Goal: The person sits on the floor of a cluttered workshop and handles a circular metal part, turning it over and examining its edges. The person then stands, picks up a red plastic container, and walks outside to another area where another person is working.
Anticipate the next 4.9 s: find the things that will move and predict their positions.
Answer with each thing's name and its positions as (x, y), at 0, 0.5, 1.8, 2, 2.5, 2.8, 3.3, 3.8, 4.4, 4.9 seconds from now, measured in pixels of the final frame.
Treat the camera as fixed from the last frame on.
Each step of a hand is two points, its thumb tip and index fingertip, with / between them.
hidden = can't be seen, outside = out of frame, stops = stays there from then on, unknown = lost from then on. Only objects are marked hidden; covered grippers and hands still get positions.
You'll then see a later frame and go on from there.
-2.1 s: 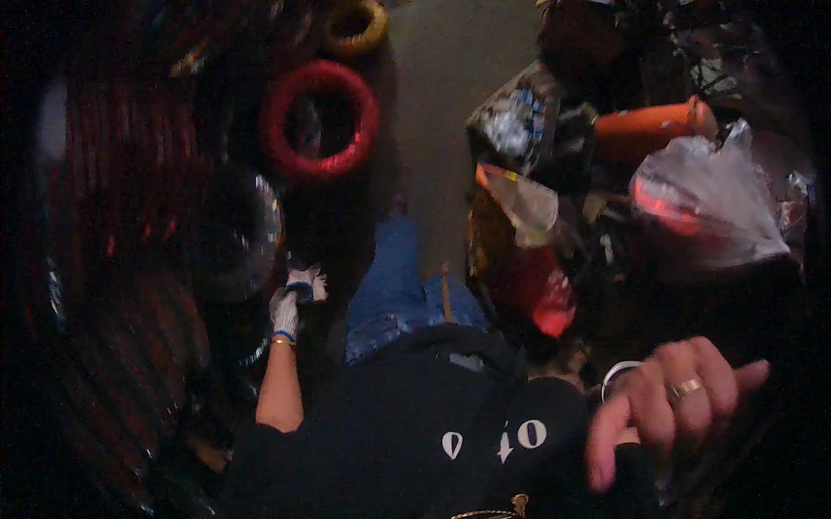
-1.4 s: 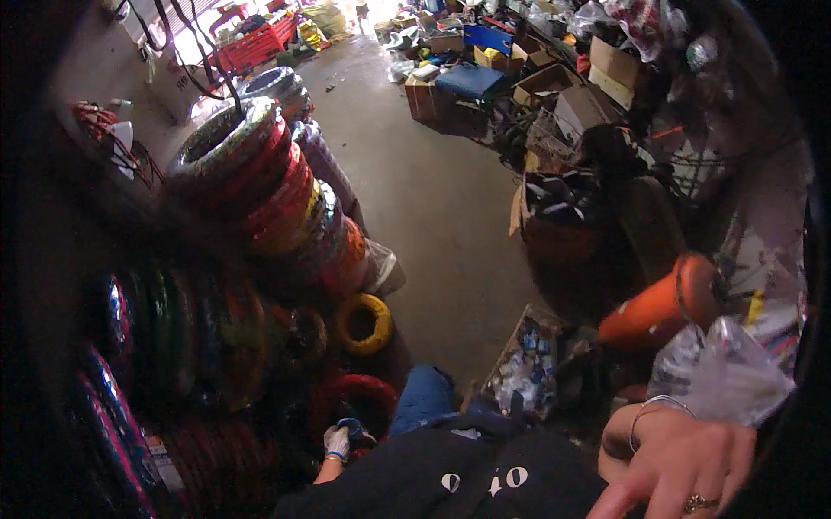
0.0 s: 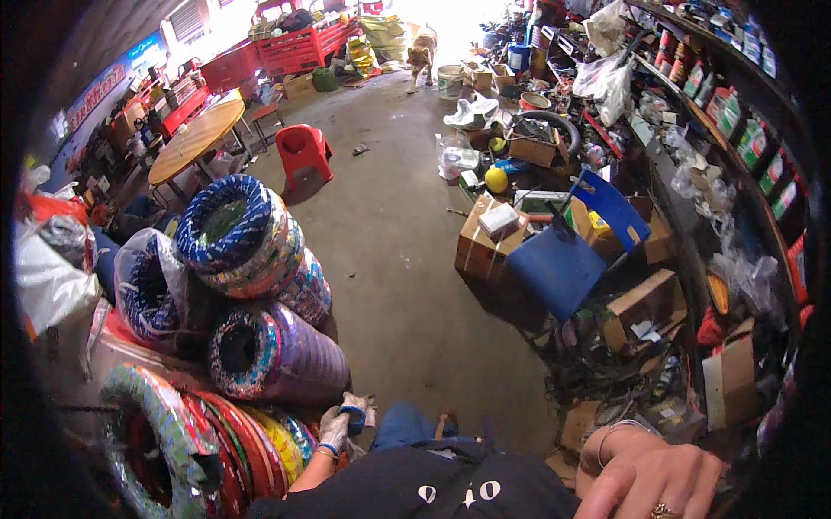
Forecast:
white knit work glove with blue cuff: (360, 411) (353, 308) (362, 133) (365, 115) (373, 97) (382, 84) (378, 88) (377, 75) (417, 46) (414, 41)
left hand: (347, 412)/(349, 412) (343, 302)/(346, 302) (362, 129)/(364, 131) (359, 111)/(361, 114) (368, 95)/(369, 96) (375, 82)/(376, 83) (372, 85)/(373, 88) (371, 72)/(370, 75) (412, 49)/(412, 51) (417, 38)/(416, 39)

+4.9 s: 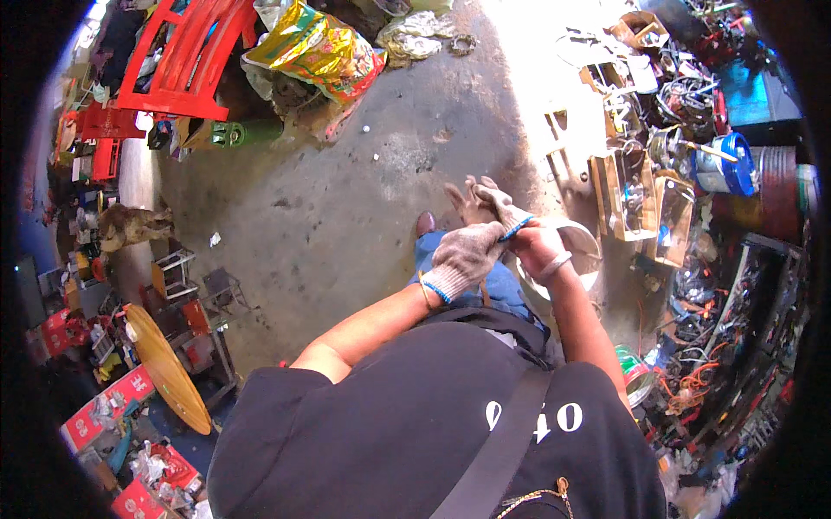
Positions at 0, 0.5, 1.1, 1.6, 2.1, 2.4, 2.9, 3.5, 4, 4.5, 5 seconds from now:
white knit work glove with blue cuff: (487, 208) (496, 137) (531, 147) (569, 141) (557, 54) (534, 16) hidden hidden hidden hidden hidden
toothed metal stator ring: (462, 44) (462, 44) (462, 44) (462, 44) (462, 44) (462, 44) (462, 44) (462, 44) (503, 24) (498, 18) outside
left hand: (503, 244)/(497, 237) (507, 202)/(519, 183) (542, 206)/(554, 188) (603, 203)/(603, 193) (596, 94)/(598, 88) (576, 39)/(574, 34) (493, 32)/(490, 36) (483, 54)/(470, 51) (508, 30)/(506, 48) (494, 0)/outside outside
right hand: (506, 235)/(496, 219) (508, 142)/(480, 123) (547, 121)/(504, 119) (562, 116)/(542, 103) (562, 38)/(537, 30) (535, 4)/(521, 8) (501, 45)/(501, 42) (477, 54)/(481, 54) (504, 15)/(504, 20) outside outside

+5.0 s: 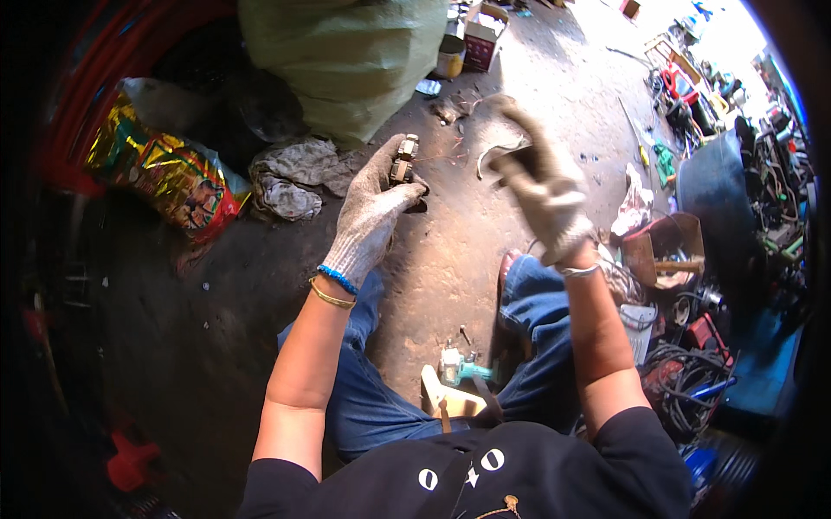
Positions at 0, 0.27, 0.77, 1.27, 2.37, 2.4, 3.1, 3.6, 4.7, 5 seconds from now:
toothed metal stator ring: (406, 166) (434, 181) (464, 242) (449, 251) (426, 234) (427, 233) (416, 219) (412, 211) (421, 226) (437, 224)
left hand: (417, 187)/(402, 143) (429, 207)/(423, 144) (456, 235)/(464, 214) (460, 236)/(461, 223) (432, 207)/(432, 199) (434, 208)/(433, 200) (423, 197)/(422, 188) (412, 184)/(413, 176) (434, 213)/(435, 203) (439, 217)/(441, 194)
right hand: (499, 166)/(508, 123) (466, 185)/(471, 180) (487, 162)/(488, 161) (478, 155)/(486, 150) (491, 181)/(483, 142) (474, 195)/(462, 158) (501, 183)/(488, 182) (546, 170)/(536, 165) (503, 175)/(490, 166) (525, 164)/(518, 160)

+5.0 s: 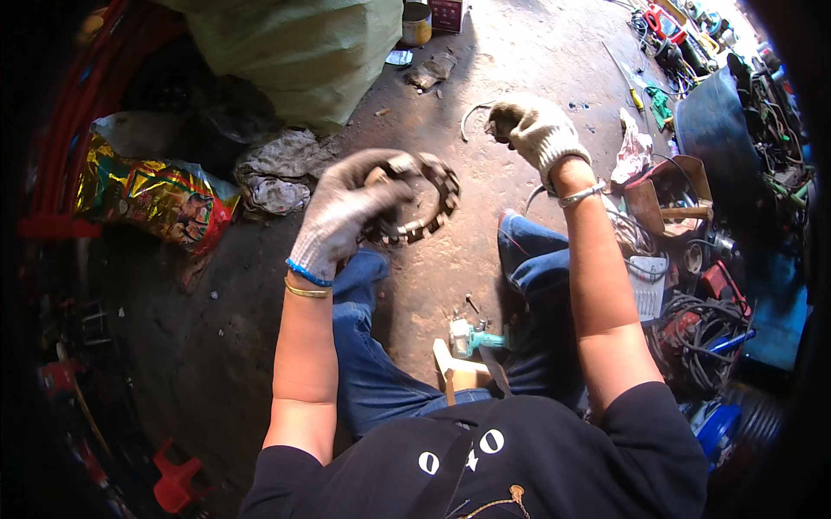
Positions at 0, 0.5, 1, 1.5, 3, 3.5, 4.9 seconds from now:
toothed metal stator ring: (412, 199) (395, 201) (391, 199) (398, 185) (444, 237) (407, 203) (420, 196)
left hand: (408, 192)/(409, 167) (394, 177)/(396, 161) (395, 175)/(396, 162) (383, 168)/(385, 145) (450, 236)/(456, 213) (403, 182)/(406, 167) (412, 182)/(413, 161)
right hand: (501, 120)/(495, 117) (447, 167)/(434, 154) (463, 137)/(450, 133) (491, 115)/(482, 94) (484, 118)/(470, 118) (455, 152)/(423, 119) (522, 130)/(503, 116)

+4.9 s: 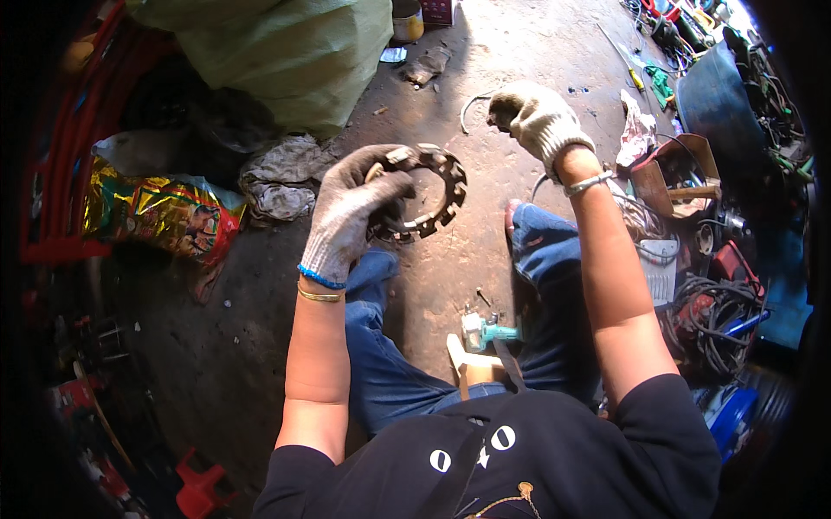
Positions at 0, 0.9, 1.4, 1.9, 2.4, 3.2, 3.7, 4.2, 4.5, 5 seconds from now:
toothed metal stator ring: (417, 193) (425, 208) (438, 210) (416, 203) (409, 202) (439, 210) (416, 203) (419, 209) (429, 190) (439, 182)
thin copper wire: hidden hidden hidden hidden hidden hidden hidden (445, 155) (502, 69) (527, 62)
left hand: (407, 180)/(407, 158) (422, 196)/(423, 176) (432, 210)/(435, 181) (409, 184)/(413, 165) (402, 176)/(407, 164) (429, 214)/(435, 183) (411, 183)/(414, 167) (423, 193)/(424, 172) (429, 210)/(434, 174) (424, 201)/(427, 175)
right hand: (518, 118)/(499, 106) (477, 122)/(469, 122) (512, 120)/(496, 109) (467, 131)/(413, 106) (462, 157)/(449, 153) (480, 112)/(489, 113) (460, 155)/(413, 134) (453, 134)/(453, 125) (457, 116)/(462, 108) (455, 122)/(462, 112)

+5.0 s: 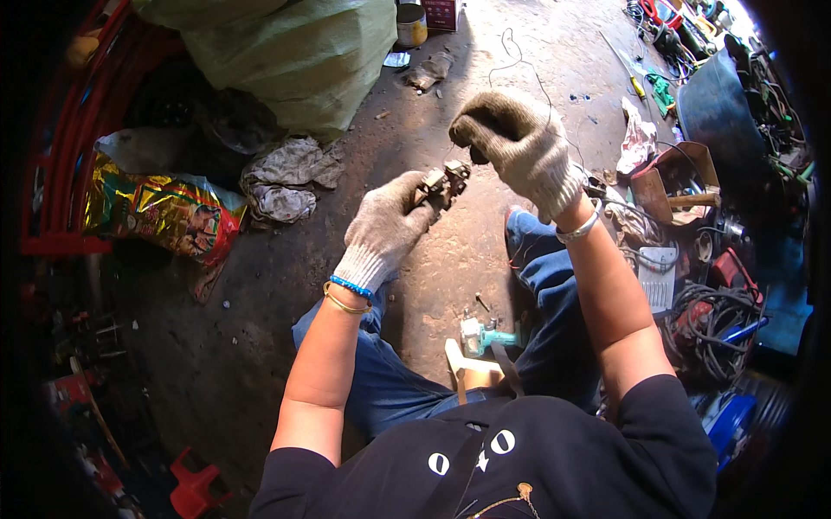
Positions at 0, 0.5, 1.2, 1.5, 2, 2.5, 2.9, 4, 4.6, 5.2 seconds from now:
toothed metal stator ring: (440, 187) (432, 174) (432, 194) (406, 179) (374, 174) (385, 186) (398, 180) (417, 200) (426, 195) (398, 193)
thin copper wire: (530, 70) (532, 74) (550, 68) (504, 99) (512, 94) (532, 86) hidden hidden hidden hidden
left hand: (425, 206)/(429, 180) (426, 189)/(425, 175) (421, 208)/(418, 199) (369, 168)/(377, 158) (351, 156)/(356, 154) (381, 187)/(376, 180) (363, 161)/(366, 156) (413, 193)/(414, 183) (419, 183)/(414, 170) (390, 171)/(390, 165)
right hand: (458, 128)/(465, 119) (461, 135)/(469, 124) (484, 110)/(485, 113) (528, 74)/(520, 81) (545, 80)/(531, 88) (581, 64)/(563, 66) (555, 88)/(549, 79) (458, 147)/(458, 149) (463, 141)/(466, 148) (460, 152)/(462, 153)

